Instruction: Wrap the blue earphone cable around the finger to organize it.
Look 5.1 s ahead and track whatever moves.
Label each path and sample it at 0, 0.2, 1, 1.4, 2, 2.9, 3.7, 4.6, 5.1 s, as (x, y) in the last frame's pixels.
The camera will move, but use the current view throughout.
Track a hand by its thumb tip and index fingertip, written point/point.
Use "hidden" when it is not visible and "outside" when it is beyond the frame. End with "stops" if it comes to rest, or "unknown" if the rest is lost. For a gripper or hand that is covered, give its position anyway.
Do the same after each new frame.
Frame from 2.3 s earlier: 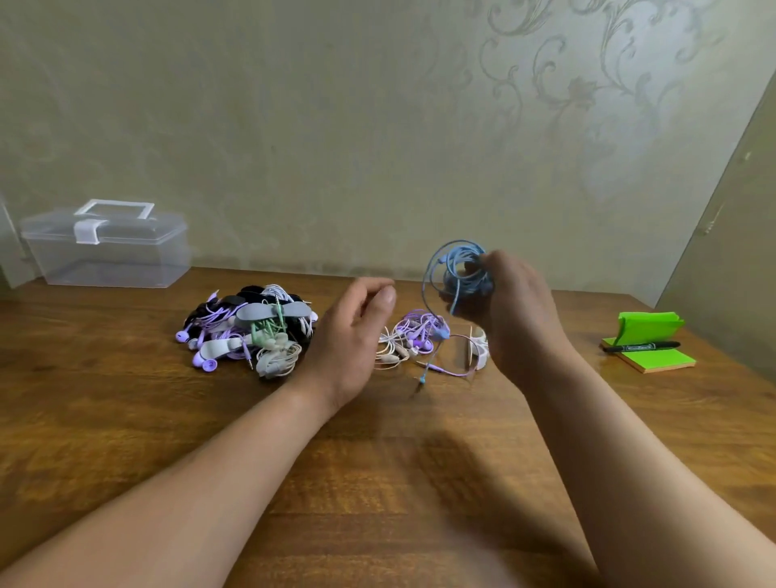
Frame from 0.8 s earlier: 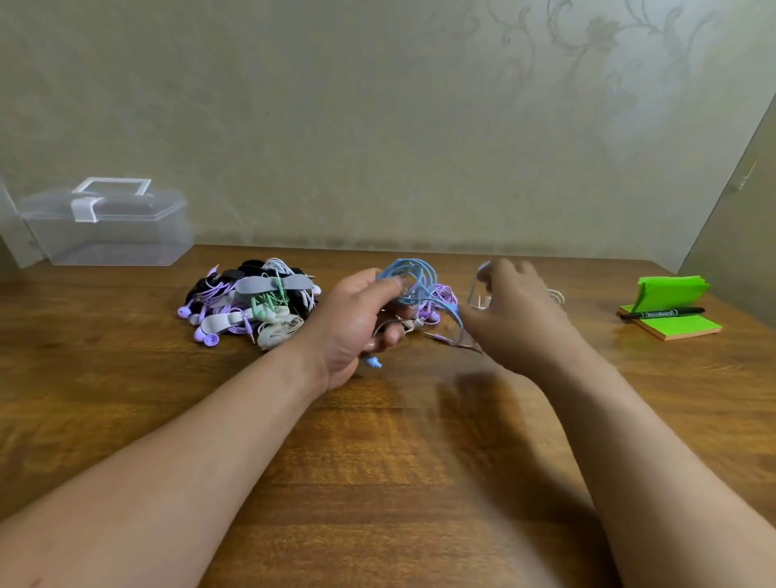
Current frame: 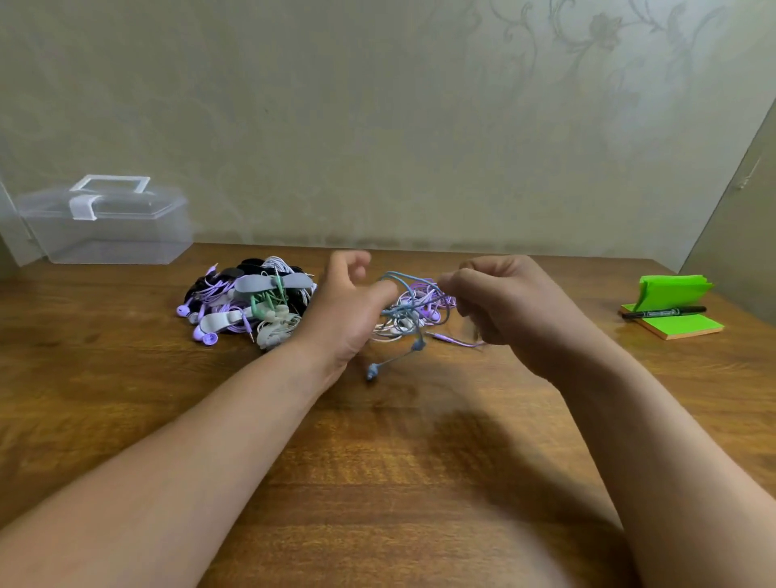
blue earphones: (407, 315) (415, 340) (377, 363) (403, 305) (401, 322) (376, 322) (383, 333) (430, 275) (423, 261)
left hand: (396, 289)/(379, 259) (393, 296)/(408, 242) (416, 303)/(415, 322) (405, 295)/(400, 313) (407, 289)/(403, 317) (350, 246)/(377, 261) (344, 265)/(331, 216) (411, 277)/(398, 295) (333, 267)/(334, 276)
right hand: (442, 280)/(465, 312) (443, 267)/(463, 309) (415, 287)/(424, 318) (487, 268)/(472, 276) (399, 309)/(430, 302) (425, 321)/(409, 343) (414, 304)/(420, 321) (528, 224)/(533, 242) (565, 188)/(571, 233)

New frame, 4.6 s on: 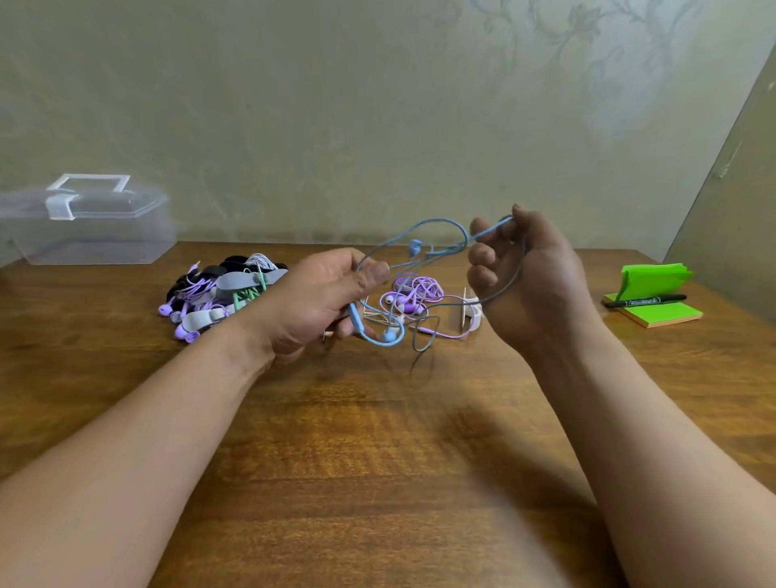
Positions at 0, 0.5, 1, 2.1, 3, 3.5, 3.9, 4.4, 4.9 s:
blue earphones: (410, 267) (402, 253) (427, 341) (376, 341) (352, 408) (354, 408) (366, 408) (366, 417) (374, 432)
left hand: (390, 268)/(378, 287) (314, 261)/(314, 270) (433, 303)/(436, 309) (354, 277)/(375, 282) (361, 267)/(367, 278) (297, 241)/(309, 243) (372, 246)/(384, 261) (319, 222)/(312, 236) (376, 264)/(368, 272)
right hand: (506, 213)/(510, 231) (539, 176)/(546, 221) (495, 187)/(488, 221) (473, 249)/(467, 265) (371, 287)/(385, 318) (441, 298)/(451, 317) (383, 291)/(382, 246) (456, 258)/(456, 286) (369, 300)/(375, 312)

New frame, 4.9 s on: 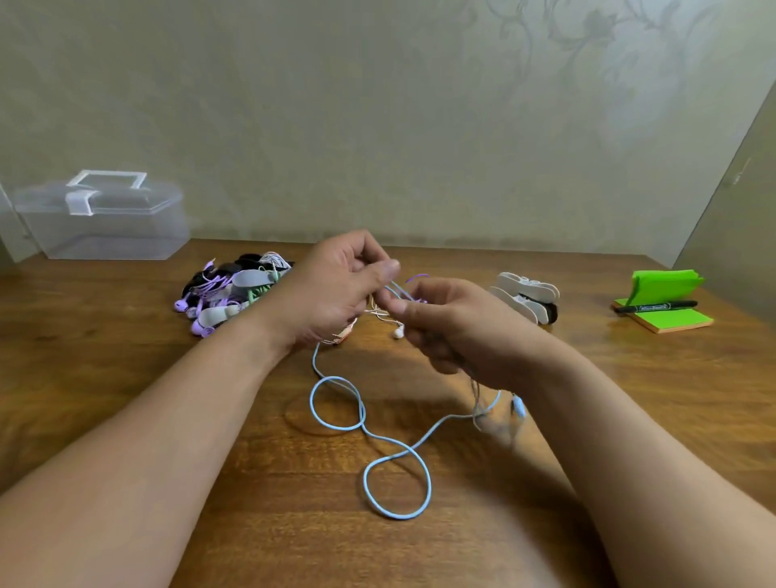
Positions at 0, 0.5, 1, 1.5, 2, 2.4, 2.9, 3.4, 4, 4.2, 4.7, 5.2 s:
blue earphones: (388, 430) (391, 434) (408, 432) (394, 432) (410, 428) (411, 429) (388, 430) (397, 430) (420, 283) (393, 259) (408, 290) (406, 260)
left hand: (391, 265)/(384, 273) (377, 312)/(402, 307) (423, 301)/(448, 283) (392, 278)/(405, 244) (415, 276)/(451, 263) (416, 298)/(451, 279) (396, 287)/(416, 250) (398, 311)/(433, 323) (419, 301)/(447, 273) (384, 282)/(417, 246) (389, 301)/(424, 303) (405, 282)/(430, 245)
right hand: (385, 300)/(390, 312) (433, 269)/(432, 293) (450, 255)/(441, 275) (410, 291)/(397, 301) (480, 247)/(476, 262) (483, 247)/(476, 261) (409, 289)/(415, 313) (427, 278)/(434, 297) (435, 265)/(428, 290) (411, 277)/(403, 305) (428, 279)/(439, 279) (417, 275)/(413, 298)

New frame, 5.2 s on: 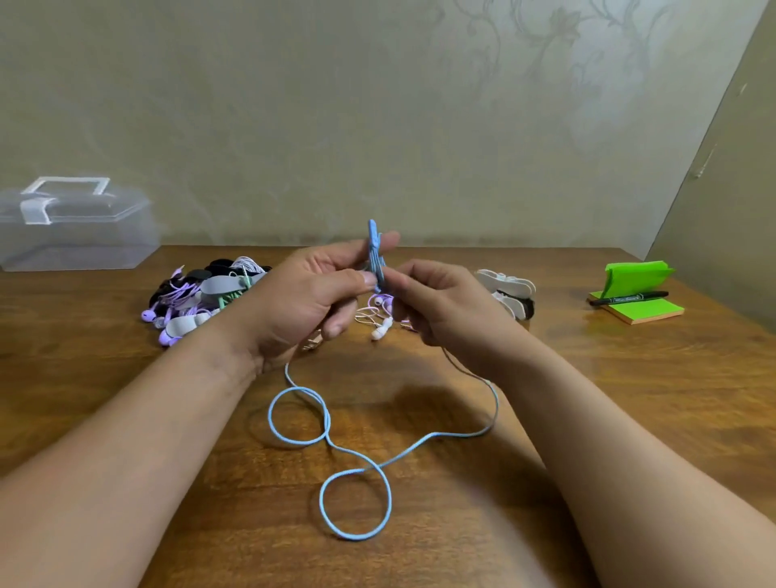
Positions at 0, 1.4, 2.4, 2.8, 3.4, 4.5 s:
blue earphones: (376, 261) (398, 310) (395, 313) (378, 264) (359, 277) (377, 297)
left hand: (375, 282)/(400, 244) (374, 329)/(399, 342) (395, 335)/(385, 355) (369, 270)/(402, 280) (354, 295)/(365, 301) (386, 317)/(385, 324)
right hand: (388, 275)/(385, 299) (410, 266)/(420, 277) (396, 285)/(398, 287) (386, 270)/(375, 282) (382, 277)/(383, 294) (394, 297)/(397, 297)

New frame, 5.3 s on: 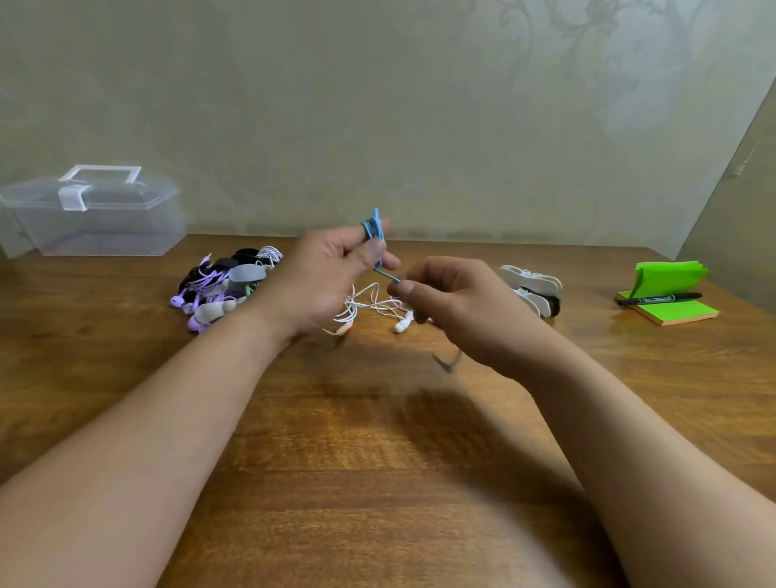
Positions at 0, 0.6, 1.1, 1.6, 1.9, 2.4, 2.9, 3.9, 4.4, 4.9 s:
blue earphones: (375, 235) (406, 241) (396, 244) (394, 242) (402, 246) (385, 238) (377, 232) (386, 217) (384, 210) (397, 228)
off-white plastic clip: hidden hidden hidden (485, 305) (479, 299) (489, 232) (428, 276) (416, 263) (412, 258) (432, 280)
left hand: (377, 243)/(393, 255) (398, 249)/(433, 245) (402, 257)/(417, 263) (393, 250)/(401, 282) (396, 254)/(408, 281) (374, 230)/(386, 245) (359, 226)/(362, 248) (378, 228)/(376, 255) (374, 224)/(376, 253) (383, 237)/(380, 262)
right hand: (404, 283)/(401, 301) (417, 269)/(407, 278) (409, 286)/(396, 275) (519, 281)/(498, 277) (478, 287)/(491, 318) (485, 224)/(486, 241) (416, 258)/(416, 278) (411, 238)/(390, 253) (413, 240)/(396, 260) (423, 239)/(408, 261)

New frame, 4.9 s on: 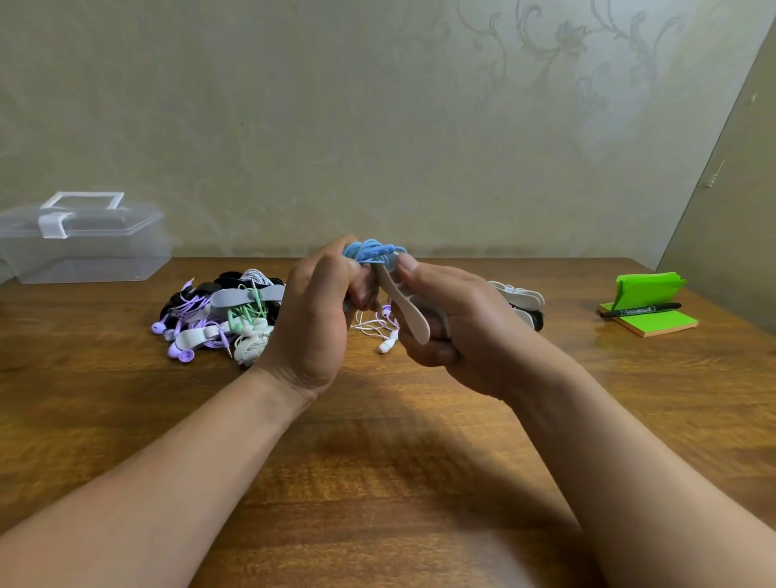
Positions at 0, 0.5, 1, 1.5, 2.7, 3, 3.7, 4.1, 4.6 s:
blue earphones: (372, 253) (379, 265) (368, 251) (398, 284) (367, 259) (370, 260) (398, 278) (404, 274) (415, 280)
off-white plastic clip: (410, 303) (416, 286) (395, 278) (410, 264) (411, 308) (414, 298) (431, 295) (432, 284) (440, 276)
left hand: (359, 263)/(356, 288) (371, 273)/(359, 298) (352, 240)/(345, 285) (406, 284)/(387, 311) (360, 254)/(372, 277) (365, 265)/(376, 290) (395, 287)/(382, 305) (404, 294)/(399, 306) (475, 331)/(422, 307)
right hand: (400, 263)/(386, 284) (426, 236)/(416, 285) (411, 239)/(382, 251) (424, 231)/(393, 240) (387, 267)/(380, 297) (402, 246)/(387, 284) (438, 226)/(435, 257) (450, 207)/(430, 258) (446, 218)/(414, 246)

